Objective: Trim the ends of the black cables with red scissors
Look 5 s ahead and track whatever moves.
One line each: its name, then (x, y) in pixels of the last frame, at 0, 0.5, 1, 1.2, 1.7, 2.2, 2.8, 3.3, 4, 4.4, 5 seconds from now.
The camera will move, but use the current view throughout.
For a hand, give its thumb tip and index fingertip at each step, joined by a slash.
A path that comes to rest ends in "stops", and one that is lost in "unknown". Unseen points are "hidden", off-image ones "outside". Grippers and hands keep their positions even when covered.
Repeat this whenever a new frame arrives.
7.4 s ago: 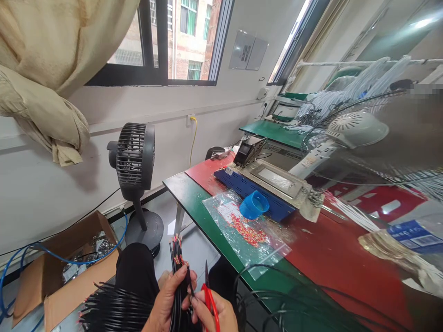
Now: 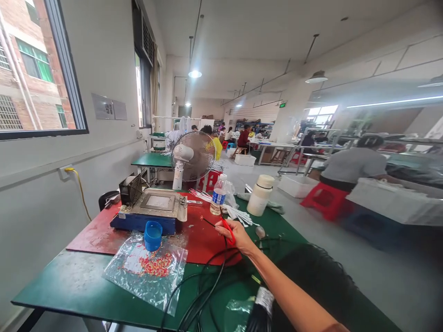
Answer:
red-handled scissors: (227, 229) (235, 239) (189, 298) outside outside outside outside outside outside outside outside
single black cable: (225, 244) (224, 256) hidden hidden hidden hidden hidden hidden hidden hidden hidden
right hand: (216, 226)/(216, 230) (228, 237)/(233, 243) (173, 306)/(179, 309) outside outside outside outside outside outside outside outside

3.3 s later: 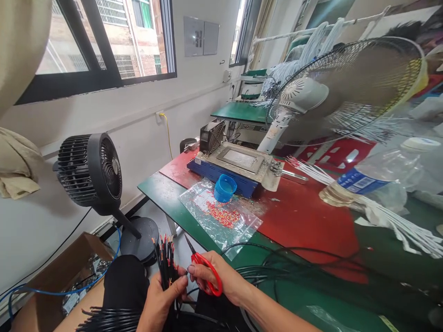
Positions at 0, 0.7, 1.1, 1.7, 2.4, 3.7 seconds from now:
left hand: (186, 274)/(184, 274) (185, 278)/(185, 283) (186, 276)/(187, 279) (185, 274)/(185, 287) (186, 275)/(184, 280) (185, 275)/(184, 274)
right hand: (188, 265)/(194, 281) (190, 268)/(192, 290) (191, 263)/(192, 294) (188, 277)/(190, 291) (191, 262)/(193, 289) (190, 271)/(191, 289)

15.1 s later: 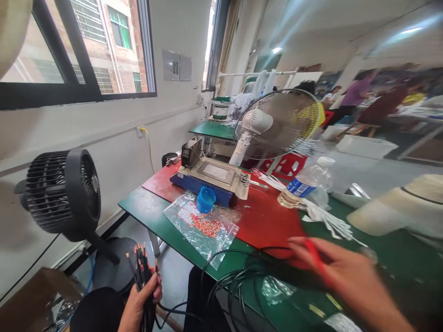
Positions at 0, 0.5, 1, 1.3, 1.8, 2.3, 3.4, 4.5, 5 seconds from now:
red-handled scissors: (315, 258) (189, 277) (187, 296) (189, 294) (188, 296) (191, 280) (190, 282) stops
bundle of black cables: (143, 279) (155, 288) (141, 284) (145, 280) (145, 280) (148, 284) (157, 285) stops
left hand: (156, 273)/(155, 270) (173, 291)/(174, 300) (159, 278)/(159, 282) (164, 277)/(162, 282) (163, 278)/(162, 282) (166, 287)/(166, 282) (173, 291)/(174, 292) (173, 289)/(175, 298) (177, 290)/(178, 299)
right hand: (293, 248)/(289, 246) (172, 282)/(175, 291) (176, 313)/(190, 301) (177, 298)/(197, 294) (176, 300)/(198, 297) (174, 282)/(185, 297) (177, 277)/(180, 299) (178, 276)/(181, 301) (179, 274)/(184, 303)

